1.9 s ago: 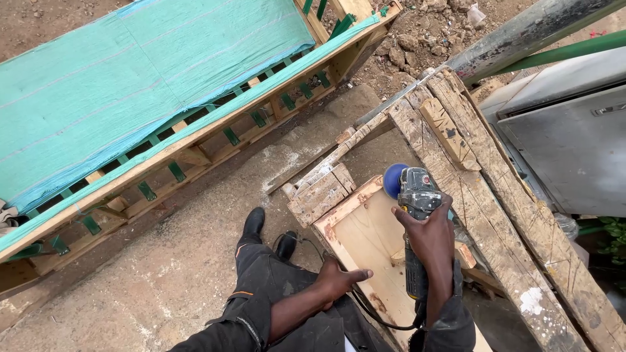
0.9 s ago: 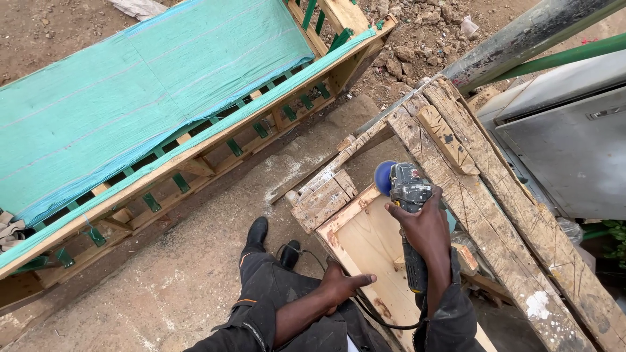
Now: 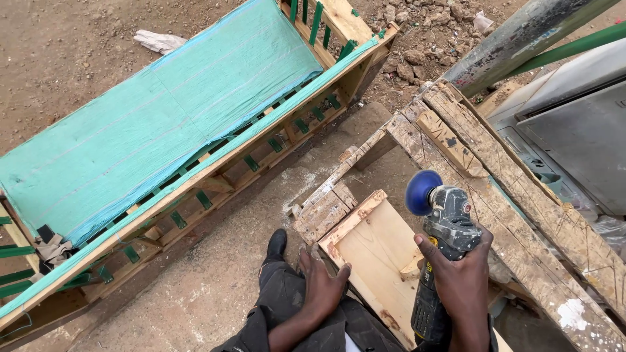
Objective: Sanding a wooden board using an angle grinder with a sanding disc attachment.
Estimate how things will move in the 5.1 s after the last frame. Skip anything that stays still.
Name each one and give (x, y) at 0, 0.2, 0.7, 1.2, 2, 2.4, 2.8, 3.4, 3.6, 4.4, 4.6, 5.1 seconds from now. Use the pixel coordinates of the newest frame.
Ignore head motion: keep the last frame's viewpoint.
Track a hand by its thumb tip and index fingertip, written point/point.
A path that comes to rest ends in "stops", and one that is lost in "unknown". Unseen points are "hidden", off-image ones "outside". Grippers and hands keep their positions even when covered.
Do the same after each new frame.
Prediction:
angle grinder with blue sanding disc: (445, 252) (475, 273) (526, 313) (529, 325) (525, 330) (531, 346) (514, 346) (370, 331) (343, 340) (334, 338) (331, 325) (330, 340)
left hand: (348, 265)/(311, 245) (338, 263)/(320, 244) (374, 206)/(373, 195) (364, 222)/(356, 211) (366, 253)/(360, 219) (358, 261)/(353, 226) (317, 278)/(310, 254) (311, 205)/(318, 187) (314, 202)/(325, 185) (409, 265)/(452, 241) (409, 261)/(448, 244) (413, 228)/(414, 219)
right hand: (420, 237)/(468, 222) (452, 258)/(509, 251) (544, 295)/(532, 289) (553, 308)/(537, 309) (547, 312)/(535, 309) (553, 330)/(544, 318) (514, 327)/(525, 319) (352, 311)/(396, 317) (327, 321)/(368, 326) (321, 315)/(358, 336) (317, 299)/(356, 327) (336, 312)/outside

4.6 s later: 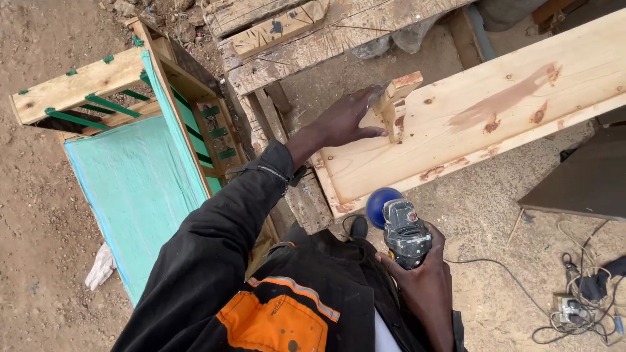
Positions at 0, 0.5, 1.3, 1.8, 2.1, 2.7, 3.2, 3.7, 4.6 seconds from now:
angle grinder with blue sanding disc: (410, 251) (422, 263) (464, 269) (449, 258) (445, 257) (446, 251) (431, 247) (401, 250) (366, 248)
left hand: (384, 135)/(383, 85) (343, 148)/(334, 141) (397, 321)/(406, 303) (392, 314)/(398, 296) (390, 314)/(401, 295) (388, 313)/(401, 296) (381, 313)/(388, 293) (313, 191)/(313, 192) (337, 132)/(316, 135)
right hand: (381, 257)/(423, 223) (399, 247)/(449, 240) (485, 254)/(517, 259) (445, 244)/(489, 240) (458, 238)/(491, 244) (464, 239)/(491, 238) (425, 231)/(490, 225) (370, 243)/(431, 214) (345, 247)/(382, 213)

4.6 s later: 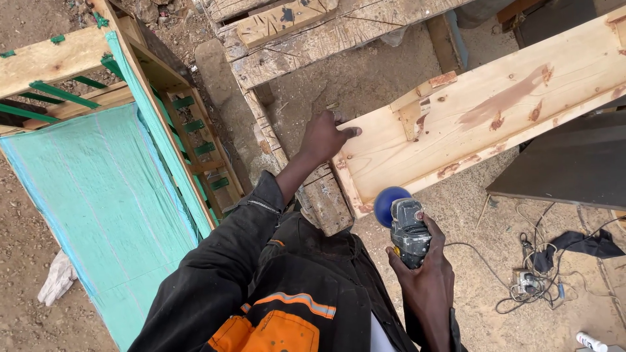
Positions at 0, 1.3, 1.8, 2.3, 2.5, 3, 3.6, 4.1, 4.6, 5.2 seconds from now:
angle grinder with blue sanding disc: (413, 251) (400, 254) (419, 249) (389, 251) (402, 244) (392, 257) (407, 252) (472, 233) (483, 214) (507, 207)
left hand: (361, 131)/(338, 134) (361, 130)/(341, 123) (361, 130)/(344, 125) (360, 130)/(342, 124) (360, 131)/(342, 124) (359, 130)/(343, 124) (359, 132)/(347, 125) (361, 134)/(334, 131) (384, 138)/(356, 128) (385, 138)/(357, 120)
right hand: (390, 251)/(425, 216) (378, 255)/(412, 219) (395, 249)/(435, 217) (368, 254)/(401, 215) (379, 245)/(412, 209) (373, 261)/(405, 223) (387, 254)/(420, 219) (448, 230)/(488, 203) (462, 218)/(497, 184) (487, 209)/(522, 182)

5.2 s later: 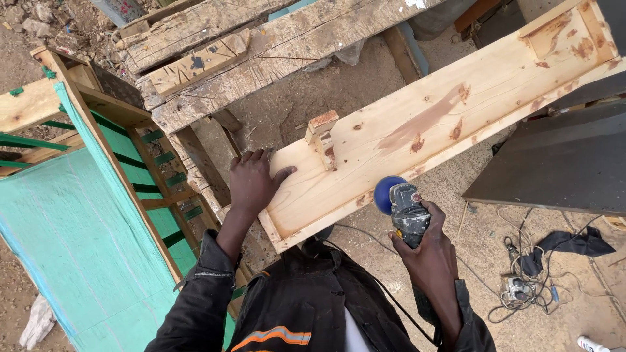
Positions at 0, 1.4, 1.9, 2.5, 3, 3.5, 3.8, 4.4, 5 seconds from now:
angle grinder with blue sanding disc: (412, 231) (436, 217) (453, 206) (537, 162) (521, 162) (608, 110) (580, 122) (619, 112) (604, 116)
left hand: (296, 168)/(272, 153) (301, 170)/(275, 152) (302, 164)/(278, 150) (307, 162)/(281, 153) (295, 167)/(271, 153) (391, 114)/(393, 105) (486, 57)/(457, 45) (477, 59)/(444, 77) (479, 58)/(445, 77)
right hand: (393, 235)/(425, 204) (418, 224)/(445, 186) (438, 210)/(461, 177) (516, 161)/(549, 133) (505, 166)/(531, 136) (584, 109)/(617, 90) (563, 126)/(584, 99) (602, 114)/(623, 90) (588, 121)/(607, 91)

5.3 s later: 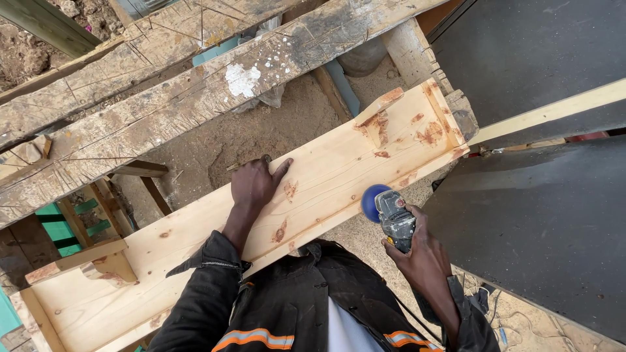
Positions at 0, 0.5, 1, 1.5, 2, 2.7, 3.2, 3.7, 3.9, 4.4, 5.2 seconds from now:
angle grinder with blue sanding disc: (401, 237) (397, 240) (394, 243) (397, 244) (426, 236) (405, 236) (461, 210) (453, 211) (480, 199) (507, 192) (498, 183)
right hand: (385, 241)/(410, 204) (382, 246)/(405, 208) (379, 247)/(401, 208) (383, 250)/(404, 210) (404, 241)/(437, 208) (391, 243)/(413, 204) (440, 208)/(471, 181) (435, 212)/(463, 183) (457, 198)/(490, 171) (487, 185)/(525, 165) (478, 173)/(514, 151)

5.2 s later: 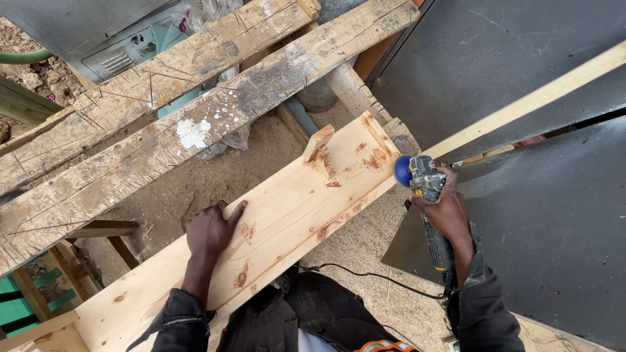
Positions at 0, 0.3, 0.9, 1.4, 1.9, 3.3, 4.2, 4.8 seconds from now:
angle grinder with blue sanding disc: (430, 198) (438, 197) (453, 170) (448, 174) (444, 177) (475, 175) (460, 164) (461, 163)
left hand: (245, 204)/(226, 219) (243, 205)/(225, 219) (326, 172)/(290, 148) (322, 159)/(299, 148) (320, 158)/(302, 147) (374, 160)/(366, 157) (319, 155)/(312, 156) (289, 150)/(281, 155)
right hand: (410, 192)/(439, 167) (418, 193)/(448, 170) (433, 175)/(452, 145) (432, 181)/(442, 151) (430, 187)/(438, 154) (455, 179)/(472, 154) (443, 169)/(456, 142) (443, 170)/(457, 143)

